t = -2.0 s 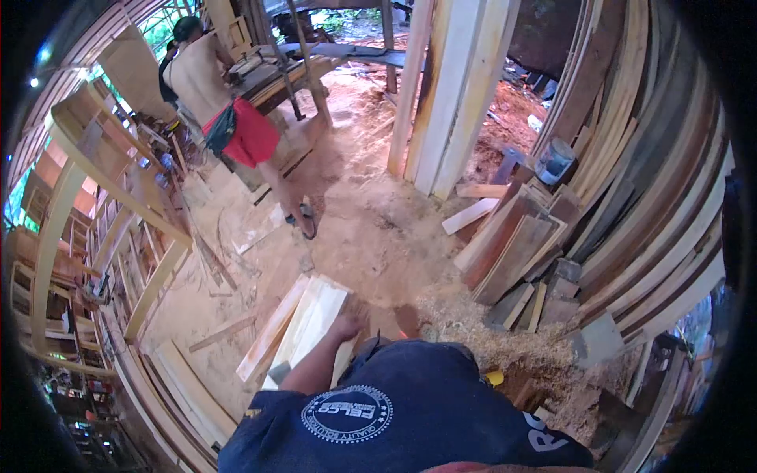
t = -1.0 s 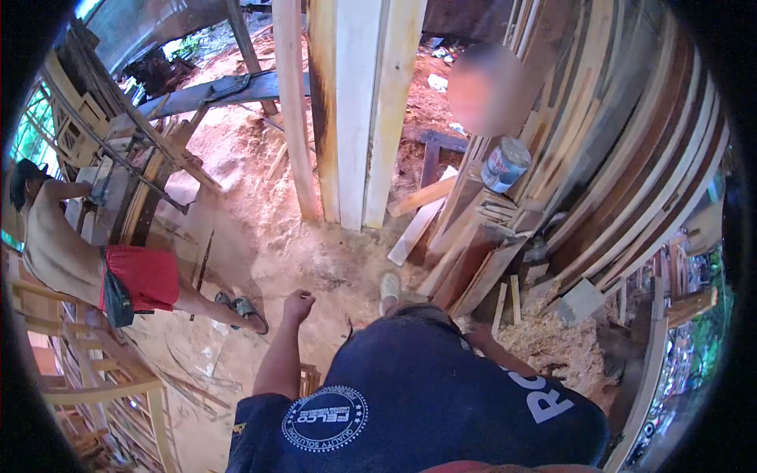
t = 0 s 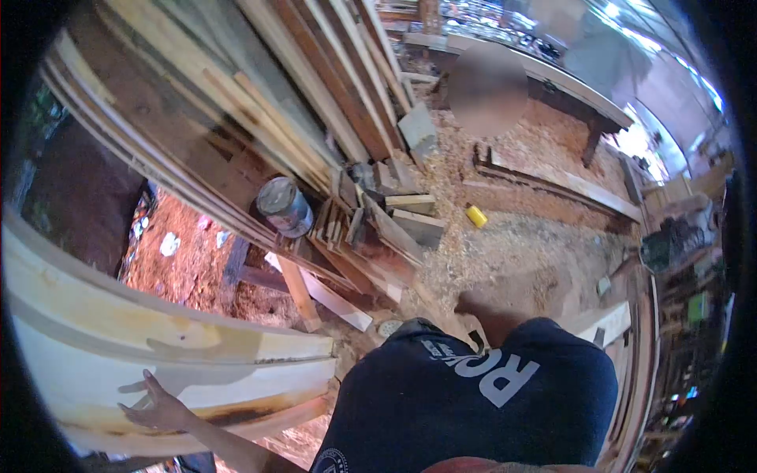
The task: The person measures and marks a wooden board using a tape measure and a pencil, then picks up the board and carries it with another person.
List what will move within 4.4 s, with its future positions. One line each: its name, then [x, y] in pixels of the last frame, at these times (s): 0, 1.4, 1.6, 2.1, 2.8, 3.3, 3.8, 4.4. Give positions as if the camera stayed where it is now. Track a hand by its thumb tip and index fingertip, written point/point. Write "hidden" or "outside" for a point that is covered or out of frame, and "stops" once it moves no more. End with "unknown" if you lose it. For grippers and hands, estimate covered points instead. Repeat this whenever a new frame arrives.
left hand: [148, 374]/[122, 402] [140, 341]/[115, 364] [197, 278]/[157, 288] [244, 270]/[204, 258] [319, 418]/[301, 446] [356, 401]/[341, 429] [369, 393]/[352, 399] [516, 331]/[518, 333]
right hand: [454, 312]/[461, 309] [446, 295]/[451, 289] [461, 327]/[468, 327] [460, 350]/[466, 344] [446, 216]/[441, 211] [435, 243]/[427, 241] [379, 267]/[376, 266] [353, 279]/[355, 275]

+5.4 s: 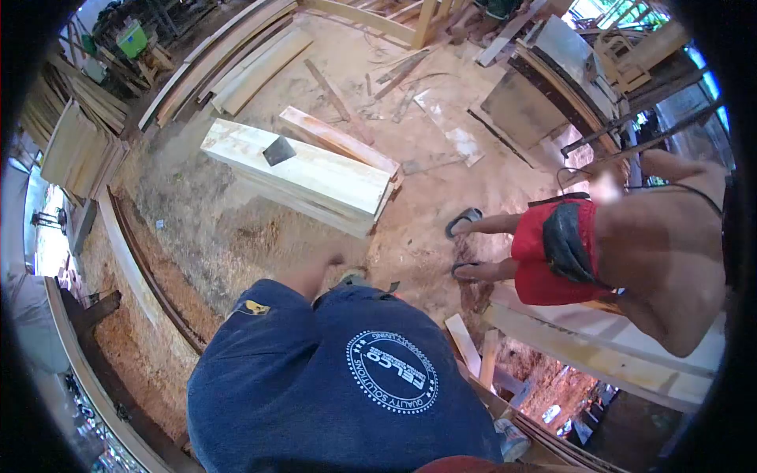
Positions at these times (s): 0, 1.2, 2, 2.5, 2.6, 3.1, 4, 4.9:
left hand: [353, 263]/[350, 257] [333, 247]/[327, 247] [384, 258]/[385, 250] [402, 275]/[405, 266] [380, 281]/[383, 272] [341, 270]/[345, 265] [299, 238]/[307, 234] [303, 223]/[303, 218]
right hand: [449, 363]/[446, 369] [402, 382]/[402, 382] [396, 384]/[396, 383] [413, 369]/[422, 368] [407, 375]/[416, 374] [328, 376]/[329, 377] [292, 353]/[293, 363] [286, 349]/[286, 353]

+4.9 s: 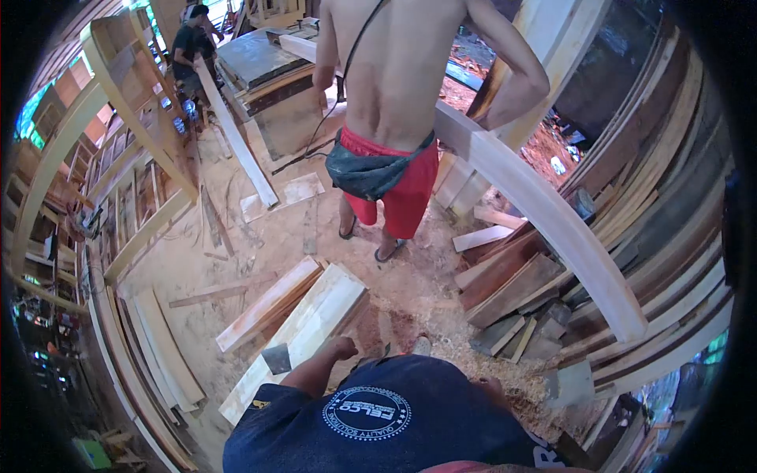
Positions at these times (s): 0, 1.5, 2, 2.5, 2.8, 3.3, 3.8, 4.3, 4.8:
long pale wooden beam: [485, 154] [485, 154] [485, 154] [485, 154] [478, 214] [467, 201] [482, 177] [478, 161] [488, 153]
left hand: [358, 352]/[351, 352] [484, 320]/[479, 316] [467, 304]/[465, 303] [481, 223]/[483, 229] [499, 218]/[501, 220] [469, 212]/[478, 211] [496, 188]/[505, 184] [484, 179]/[492, 176] [482, 173]/[490, 171]
right hand: [472, 383]/[474, 384] [537, 330]/[530, 336] [576, 315]/[567, 320] [590, 288]/[573, 291] [592, 271]/[570, 281] [584, 255]/[565, 267] [561, 242]/[553, 255] [546, 226]/[538, 238] [540, 221]/[538, 232]

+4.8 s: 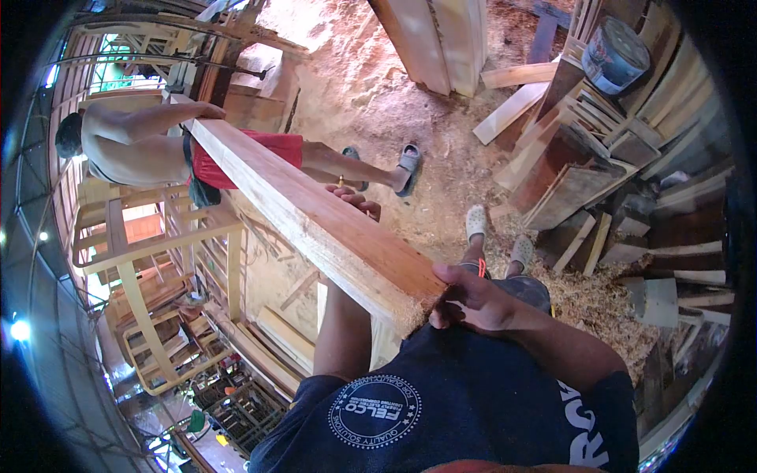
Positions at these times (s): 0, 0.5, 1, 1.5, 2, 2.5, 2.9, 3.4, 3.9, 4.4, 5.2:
long pale wooden beam: [282, 197] [280, 193] [278, 193] [279, 193] [280, 191] [278, 169] [248, 117] stops
left hand: [317, 204]/[327, 188] [315, 203]/[324, 187] [315, 200]/[322, 185] [314, 198]/[322, 183] [315, 194]/[321, 181] [365, 219]/[382, 208] [434, 234]/[444, 236] [460, 248]/[466, 255] [373, 234]/[378, 237] [302, 209]/[305, 219] [310, 206]/[312, 214]
right hand: [440, 267]/[426, 303] [436, 263]/[423, 300] [433, 261]/[416, 294] [432, 257]/[417, 293] [436, 255]/[416, 291] [476, 289]/[459, 291] [501, 342]/[497, 348] [515, 361]/[517, 369] [403, 319]/[408, 315] [366, 282]/[380, 279] [378, 233]/[389, 235]

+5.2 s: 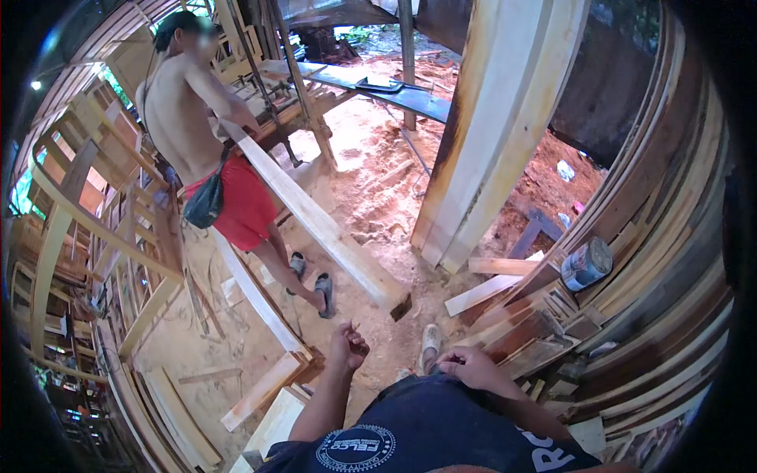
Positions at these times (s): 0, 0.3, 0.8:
long pale wooden beam: [290, 195] [284, 219] [260, 213]
left hand: [349, 321]/[349, 329] [355, 298]/[363, 298] [352, 291]/[360, 292]
right hand: [443, 362]/[444, 365] [460, 307]/[463, 316] [492, 188]/[494, 191]

